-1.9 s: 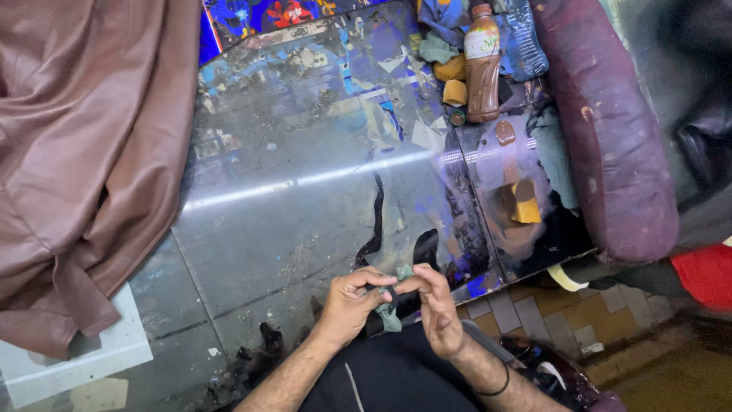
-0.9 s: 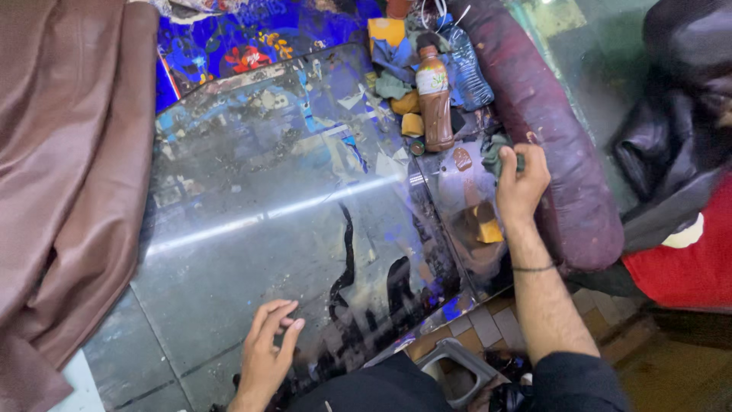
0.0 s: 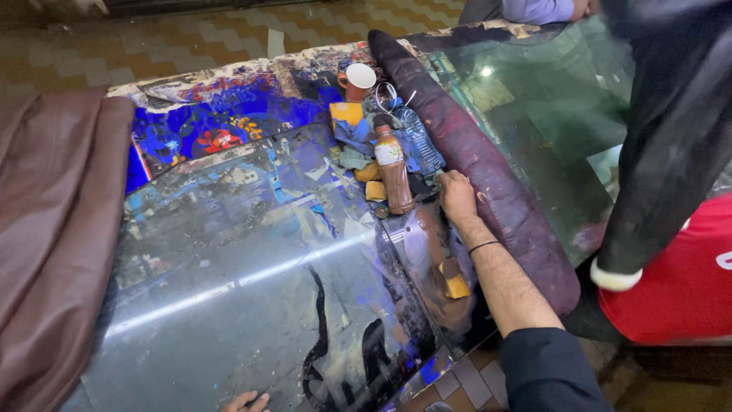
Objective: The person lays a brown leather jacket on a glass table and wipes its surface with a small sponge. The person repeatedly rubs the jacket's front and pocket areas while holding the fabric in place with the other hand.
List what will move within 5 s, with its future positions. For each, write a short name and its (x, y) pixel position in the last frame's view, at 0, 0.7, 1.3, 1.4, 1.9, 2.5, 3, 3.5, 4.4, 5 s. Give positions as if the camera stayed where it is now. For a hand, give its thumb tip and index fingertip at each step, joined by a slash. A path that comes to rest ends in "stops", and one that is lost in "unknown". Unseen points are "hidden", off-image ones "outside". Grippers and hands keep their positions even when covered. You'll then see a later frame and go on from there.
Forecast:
brown leather jacket: (55, 240) (55, 240) outside outside hidden outside outside outside outside outside
small grey-green rag: (438, 180) (411, 182) stops
left hand: (266, 392)/(265, 378) outside outside outside outside outside outside outside outside outside
right hand: (445, 185)/(437, 179) (308, 389)/(308, 364) (265, 401)/(272, 377) (257, 392)/(267, 366) (113, 359)/(124, 326) (85, 167)/(140, 163) (65, 178)/(100, 175) outside outside (299, 377)/(305, 396)

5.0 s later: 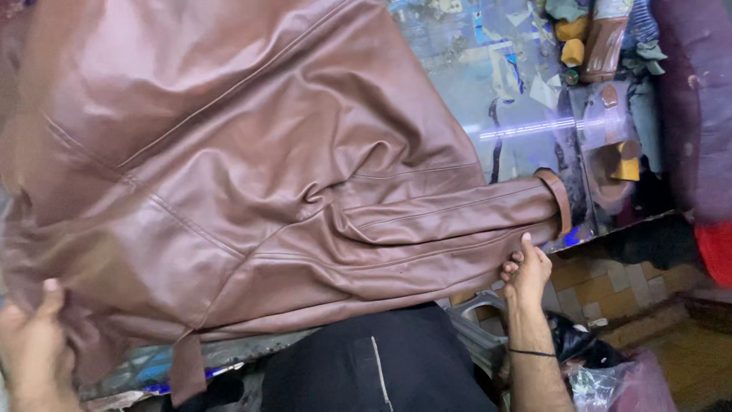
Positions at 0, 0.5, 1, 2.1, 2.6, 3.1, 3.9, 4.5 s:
brown leather jacket: (257, 172) (266, 180) (241, 173) (240, 135) (237, 142) (220, 155) (255, 174) (263, 121)
left hand: (56, 284)/(52, 275) (92, 289)/(93, 278) (106, 312)/(94, 316) (318, 142)/(303, 118) (255, 311)/(257, 306) (144, 317)/(147, 307) (321, 258)/(309, 239) (317, 178)/(298, 147)
right hand: (528, 233)/(527, 249) (564, 90)/(581, 82) (483, 131)/(493, 117) (516, 33)/outside (497, 151)/(502, 102) (491, 120)/(499, 100) (454, 64)/(466, 42) (420, 40)/(447, 18)

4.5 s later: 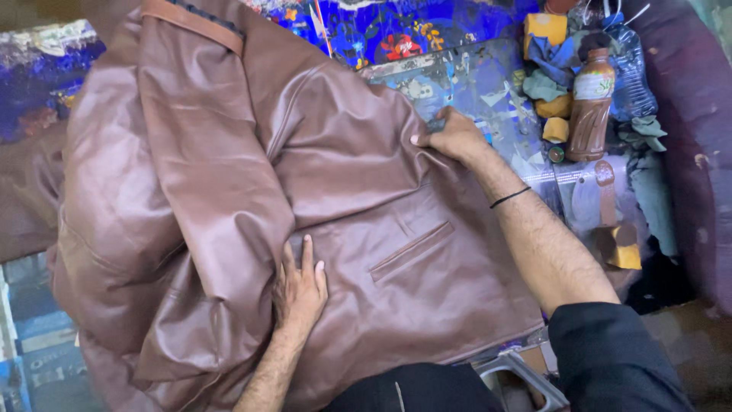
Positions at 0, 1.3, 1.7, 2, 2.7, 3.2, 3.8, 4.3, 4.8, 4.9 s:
brown leather jacket: (274, 217) (257, 225) (324, 195) stops
yellow sponge with brown-stained end: (623, 247) (623, 247) (623, 247) (623, 247) (623, 247) (623, 247) (623, 247) (613, 252) (601, 209) (603, 229)
left hand: (323, 266)/(306, 238) (351, 347)/(336, 299) (361, 383)/(369, 355) (368, 377)/(365, 338) (287, 332)/(274, 310) (290, 283)/(267, 250) (289, 251)/(262, 218) (450, 245)/(444, 207) (466, 237)/(462, 199) (466, 236)/(462, 198)
right hand: (420, 140)/(443, 120) (427, 252)/(437, 206) (406, 327)/(406, 278) (404, 323)/(403, 273) (462, 255)/(500, 211) (398, 227)/(415, 179) (414, 229)/(422, 190) (593, 249)/(609, 232) (599, 215)/(605, 203) (594, 234)/(596, 224)

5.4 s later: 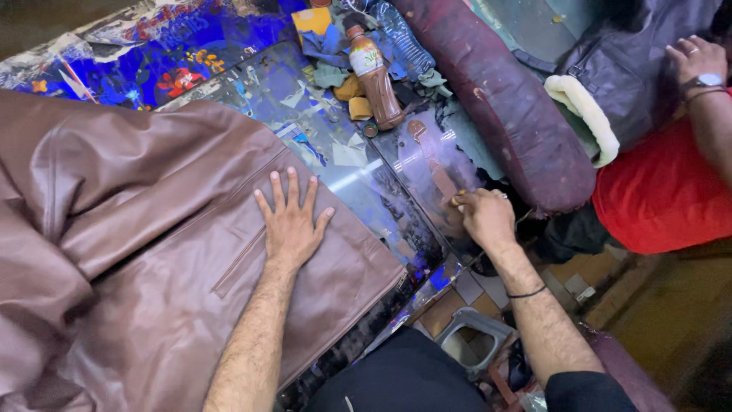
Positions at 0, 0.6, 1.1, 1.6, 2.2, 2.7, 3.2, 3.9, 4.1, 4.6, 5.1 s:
yellow sponge with brown-stained end: (462, 203) (470, 199) (464, 202) (467, 201) (423, 237) (386, 219) (346, 186) (287, 149) (288, 164) (331, 215) (380, 249)
left hand: (331, 207)/(312, 173) (387, 290)/(388, 256) (395, 277)/(410, 260) (386, 284)/(393, 254) (309, 209)/(315, 177) (294, 192)/(296, 166) (282, 185)/(289, 151) (269, 161)/(265, 127) (271, 162)/(265, 128) (271, 164)/(268, 130) (278, 169)/(276, 136)
right hand: (462, 203)/(458, 197) (466, 203)/(460, 201) (464, 207)/(462, 202) (468, 210)/(461, 207) (423, 255)/(424, 242) (381, 237)/(374, 233) (363, 205)/(352, 199) (316, 160)/(303, 154) (317, 174)/(306, 169) (352, 232)/(344, 227) (379, 273)/(373, 268)

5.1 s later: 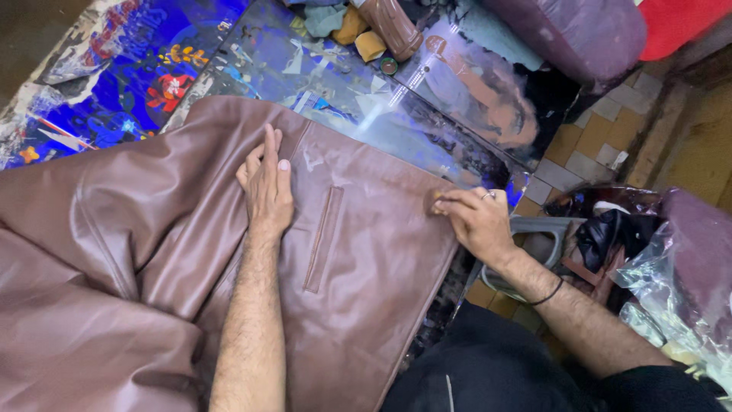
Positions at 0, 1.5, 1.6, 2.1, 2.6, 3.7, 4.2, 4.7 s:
yellow sponge with brown-stained end: (437, 203) (468, 192) (454, 214) (403, 262) (411, 193) (410, 268) (470, 139) (452, 30)
left hand: (287, 161)/(266, 124) (338, 220)/(318, 183) (347, 254)/(322, 221) (354, 303)/(317, 270) (356, 307)/(319, 273) (412, 328)/(370, 301) (417, 331)/(377, 306) (417, 329)/(382, 307)
right hand: (441, 221)/(433, 218) (482, 201)/(472, 198) (471, 219)/(457, 215) (420, 251)/(415, 252) (413, 215)/(406, 210) (423, 247)/(410, 253) (490, 142)/(479, 141) (466, 42)/(458, 34)

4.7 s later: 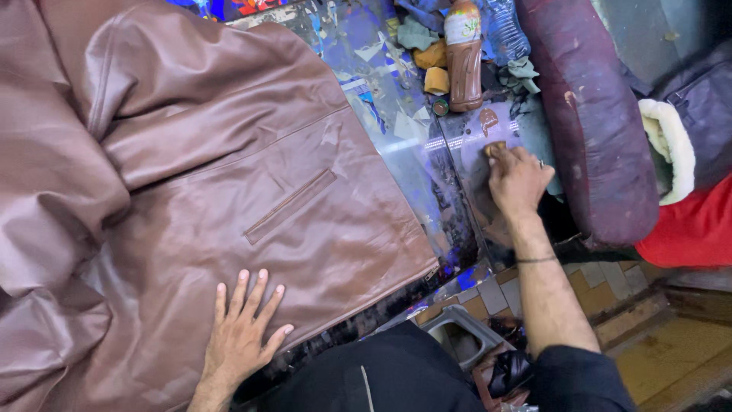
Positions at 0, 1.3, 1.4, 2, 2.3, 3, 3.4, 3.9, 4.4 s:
yellow sponge with brown-stained end: (495, 151) (499, 203) (484, 210) (291, 237) (301, 210) (363, 212) (328, 182) (287, 313) (259, 247)
left hand: (288, 329)/(279, 287) (265, 305)/(261, 279) (267, 289)/(269, 265) (266, 272)/(256, 203) (266, 278)/(252, 202) (250, 281)/(235, 231) (227, 312)/(204, 265) (216, 314)/(198, 271) (209, 329)/(189, 285)
right hand: (497, 166)/(497, 157) (491, 219)/(495, 204) (484, 219)/(488, 206) (308, 244)/(294, 239) (310, 218)/(299, 215) (350, 235)/(341, 229) (336, 196)/(329, 186) (309, 314)/(291, 310) (277, 253)/(266, 247)

